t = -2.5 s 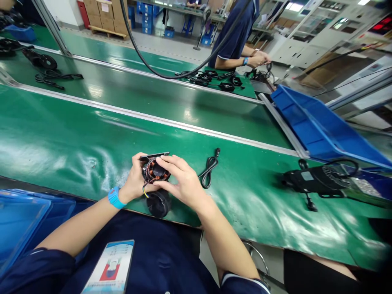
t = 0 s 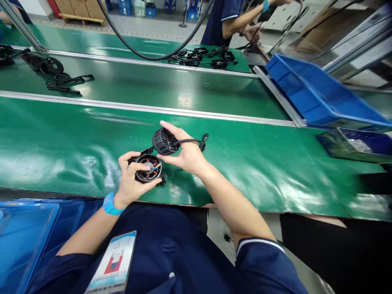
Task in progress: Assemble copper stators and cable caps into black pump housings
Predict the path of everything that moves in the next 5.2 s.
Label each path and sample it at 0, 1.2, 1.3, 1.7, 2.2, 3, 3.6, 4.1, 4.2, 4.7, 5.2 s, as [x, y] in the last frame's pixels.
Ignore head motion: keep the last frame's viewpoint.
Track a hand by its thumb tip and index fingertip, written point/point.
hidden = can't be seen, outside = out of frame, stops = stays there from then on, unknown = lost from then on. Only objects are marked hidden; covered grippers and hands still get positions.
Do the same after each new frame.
black pump housing: [148, 169] [141, 171] [142, 169] [156, 165] [156, 165] [273, 154] [351, 148] [353, 147] [352, 146] [343, 146] [348, 146]
black ribbed cap with cable: [165, 141] [145, 162] [144, 161] [148, 162] [148, 162] [270, 148] [345, 140] [351, 139] [353, 139] [346, 138] [354, 137]
left hand: [158, 177]/[146, 168] [134, 163]/[131, 128] [152, 174]/[142, 122] [155, 172]/[154, 146] [157, 176]/[141, 156] unknown
right hand: [159, 156]/[163, 123] [152, 182]/[131, 155] [151, 180]/[134, 154] [150, 182]/[145, 143] [165, 147]/[162, 130] [262, 151]/[268, 146] [319, 161]/[328, 159] [365, 172]/[368, 171] [378, 176]/[378, 175] [370, 178]/[367, 176] [349, 172]/[353, 171]

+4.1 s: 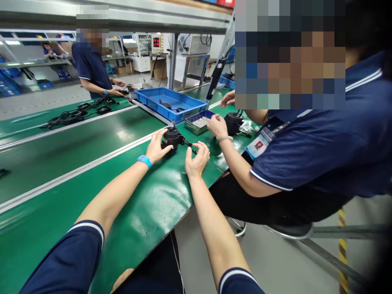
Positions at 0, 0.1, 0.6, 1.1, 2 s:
left hand: [171, 146]/[167, 130] [172, 147]/[168, 131] [169, 147]/[165, 132] [171, 143]/[168, 130] [140, 190]/[141, 172]
right hand: [191, 148]/[193, 145] [192, 149]/[195, 146] [195, 150]/[197, 148] [191, 149]/[194, 147] [182, 154]/[180, 154]

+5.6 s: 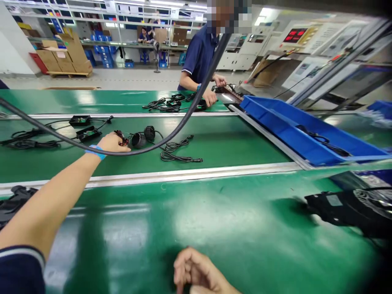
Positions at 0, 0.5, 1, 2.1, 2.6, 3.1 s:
copper-wound stator: [121, 136] [91, 219] [103, 252] [128, 285] [129, 291] [129, 291]
black ribbed cap with cable: [149, 134] [126, 180] [158, 219] [181, 281] stops
copper-wound stator: [124, 143] [95, 243] [104, 292] outside outside outside
black ribbed cap with cable: [138, 140] [142, 191] [173, 241] outside outside hidden
left hand: [129, 149]/[120, 148] [105, 253]/[96, 254] outside outside outside outside

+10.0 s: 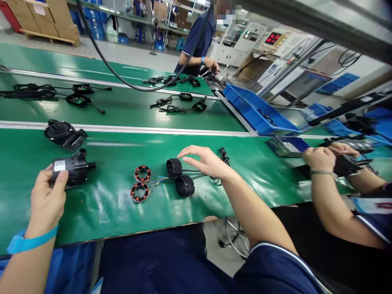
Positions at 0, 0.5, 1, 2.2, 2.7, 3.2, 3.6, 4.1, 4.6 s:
black pump housing: hidden [135, 234] [141, 190] [156, 196] [158, 196] [154, 187] [142, 187] [159, 198] [161, 204]
copper-wound stator: [143, 174] [146, 172] [264, 186] [158, 194] [160, 195] [159, 188] [147, 190] [164, 199] [165, 202]
black ribbed cap with cable: [174, 168] [174, 168] [231, 226] [170, 229] [170, 238] [163, 232] [164, 198] [192, 172] [177, 178]
right hand: [182, 160]/[176, 159] [152, 177]/[150, 175] [235, 210]/[261, 167] [153, 213]/[157, 183] [156, 210]/[155, 187] [165, 208]/[161, 186] [179, 222]/[154, 213] [179, 184]/[196, 156] [172, 194]/[173, 160]

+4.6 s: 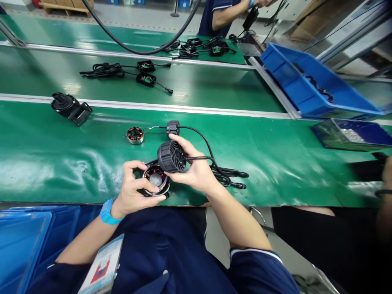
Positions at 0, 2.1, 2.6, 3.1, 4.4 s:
black pump housing: [156, 181] [230, 186] [270, 143] [286, 126] [293, 124]
black ribbed cap with cable: [171, 157] [269, 200] [293, 140] [301, 120] [314, 117]
left hand: [162, 193]/[153, 190] [163, 193]/[165, 170] [177, 196]/[179, 179] [176, 195]/[179, 181] [150, 141]/[144, 137]
right hand: [165, 173]/[169, 137] [314, 230]/[271, 159] unknown

